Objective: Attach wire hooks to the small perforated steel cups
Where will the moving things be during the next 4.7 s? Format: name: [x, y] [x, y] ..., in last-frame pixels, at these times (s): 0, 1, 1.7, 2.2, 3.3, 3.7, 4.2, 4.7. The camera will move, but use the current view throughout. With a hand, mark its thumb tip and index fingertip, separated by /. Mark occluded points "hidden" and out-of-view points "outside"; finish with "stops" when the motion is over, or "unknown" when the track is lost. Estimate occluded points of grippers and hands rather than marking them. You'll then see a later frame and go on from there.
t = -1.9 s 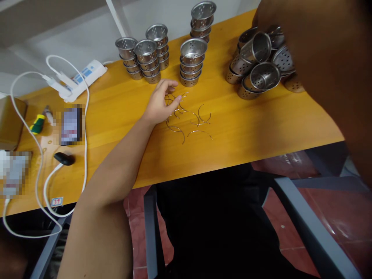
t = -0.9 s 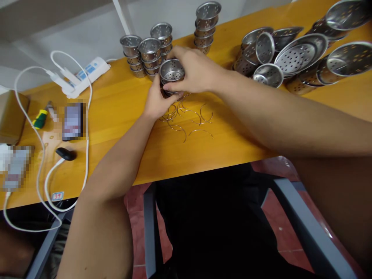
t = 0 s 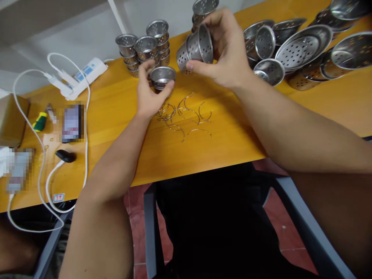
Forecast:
small perforated steel cup: [201, 44] [191, 70] [195, 74] stops
small perforated steel cup: [186, 54] [181, 74] [160, 76] [161, 78] [159, 77] [164, 81] [170, 84] [170, 83]
small perforated steel cup: [162, 77] [135, 80] stops
small perforated steel cup: [163, 87] [138, 91] stops
curved wire hook: hidden hidden hidden hidden [170, 101] [179, 61] [185, 65] [186, 65]
left hand: [172, 84]/[155, 62] [187, 99]/[178, 63] [170, 85]/[154, 68] [163, 80]/[158, 72] [169, 83]/[160, 65] [180, 90]/[164, 64] [187, 96]/[171, 66] [183, 99]/[167, 71]
right hand: [189, 72]/[199, 40] [175, 95]/[170, 73] [184, 86]/[191, 57] [186, 118]/[183, 107] [172, 102]/[169, 102] [179, 66]/[175, 70] [180, 71]/[173, 63] [187, 64]/[186, 65]

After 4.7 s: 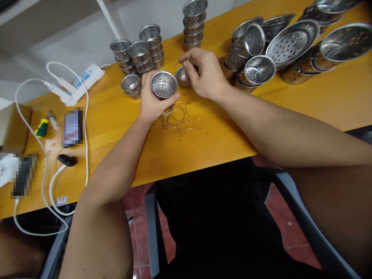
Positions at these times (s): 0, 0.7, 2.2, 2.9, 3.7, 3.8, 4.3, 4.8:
small perforated steel cup: [164, 85] [166, 86] [161, 86] [165, 86] [163, 84] [161, 83] [161, 81] [201, 54]
curved wire hook: [178, 67] [176, 73] [169, 83] [171, 81] [170, 79] hidden hidden hidden
left hand: [177, 100]/[161, 73] [179, 98]/[162, 74] [171, 94]/[166, 80] [178, 97]/[167, 76] [176, 93]/[163, 73] [174, 93]/[161, 71] [175, 94]/[160, 67] [174, 94]/[159, 69]
right hand: [179, 65]/[178, 66] [170, 80]/[173, 77] [165, 86]/[171, 84] [162, 92]/[175, 84] [167, 89]/[172, 80] [167, 88]/[171, 84] [165, 96]/[162, 90] [202, 58]/[199, 57]

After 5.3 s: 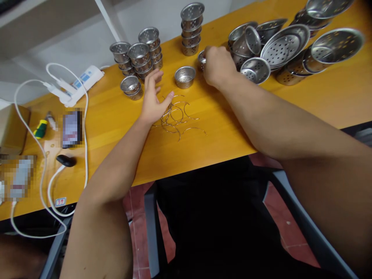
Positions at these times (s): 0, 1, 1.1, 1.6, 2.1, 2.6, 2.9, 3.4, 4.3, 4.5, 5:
small perforated steel cup: [185, 78] [154, 81] [153, 81] [154, 82] [153, 81] [164, 87] [171, 91] stops
curved wire hook: hidden hidden hidden [165, 109] [165, 92] [175, 64] [175, 69] [177, 72] [175, 78] stops
left hand: [173, 95]/[163, 74] [164, 88]/[142, 63] [162, 88]/[142, 65] [161, 88]/[145, 69] [160, 87]/[146, 72] [171, 100]/[166, 76] [179, 107]/[171, 82] [179, 106]/[169, 77] [177, 105]/[167, 80] [179, 104]/[167, 80] [180, 105]/[168, 80]
right hand: [210, 65]/[205, 60] [174, 105]/[168, 102] [172, 113]/[166, 108] [173, 108]/[171, 110] [170, 93]/[175, 89] [178, 56]/[186, 62] [177, 71]/[182, 72] [179, 75]/[179, 76] [175, 84]/[178, 84] [172, 84]/[178, 84] [172, 85]/[177, 84]

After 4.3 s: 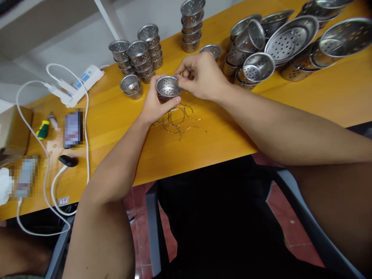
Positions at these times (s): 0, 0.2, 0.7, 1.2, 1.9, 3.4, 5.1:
small perforated steel cup: [169, 88] [169, 87] [169, 88] [164, 90] [163, 88] [161, 84] [214, 44]
left hand: [178, 104]/[167, 78] [179, 103]/[167, 78] [181, 104]/[168, 78] [165, 91]/[165, 82] [174, 100]/[166, 80] [174, 99]/[159, 72] [140, 79]/[118, 77]
right hand: [175, 82]/[178, 82] [172, 82]/[178, 82] [172, 83]/[177, 82] [165, 87]/[171, 84] [166, 97]/[174, 86] [166, 98]/[166, 96] [184, 93]/[178, 90]

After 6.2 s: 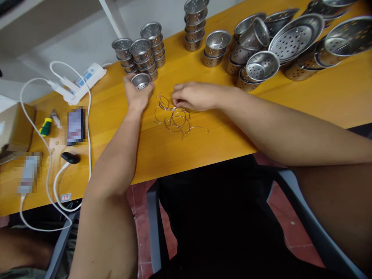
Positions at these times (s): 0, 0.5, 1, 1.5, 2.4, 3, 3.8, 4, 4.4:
small perforated steel cup: [138, 79] [141, 79] [138, 80] [141, 79] [167, 91] [169, 91] [163, 83] [164, 80] [165, 86]
curved wire hook: [174, 105] [174, 103] [174, 103] [172, 99] [180, 60] [178, 71] [183, 57] stops
right hand: [177, 105]/[177, 107] [178, 101]/[177, 102] [178, 101]/[176, 102] [177, 100]/[176, 100] [185, 61]/[186, 65] [180, 74]/[182, 77] [185, 62]/[184, 62] [182, 61]/[186, 62] [182, 61]/[185, 62]

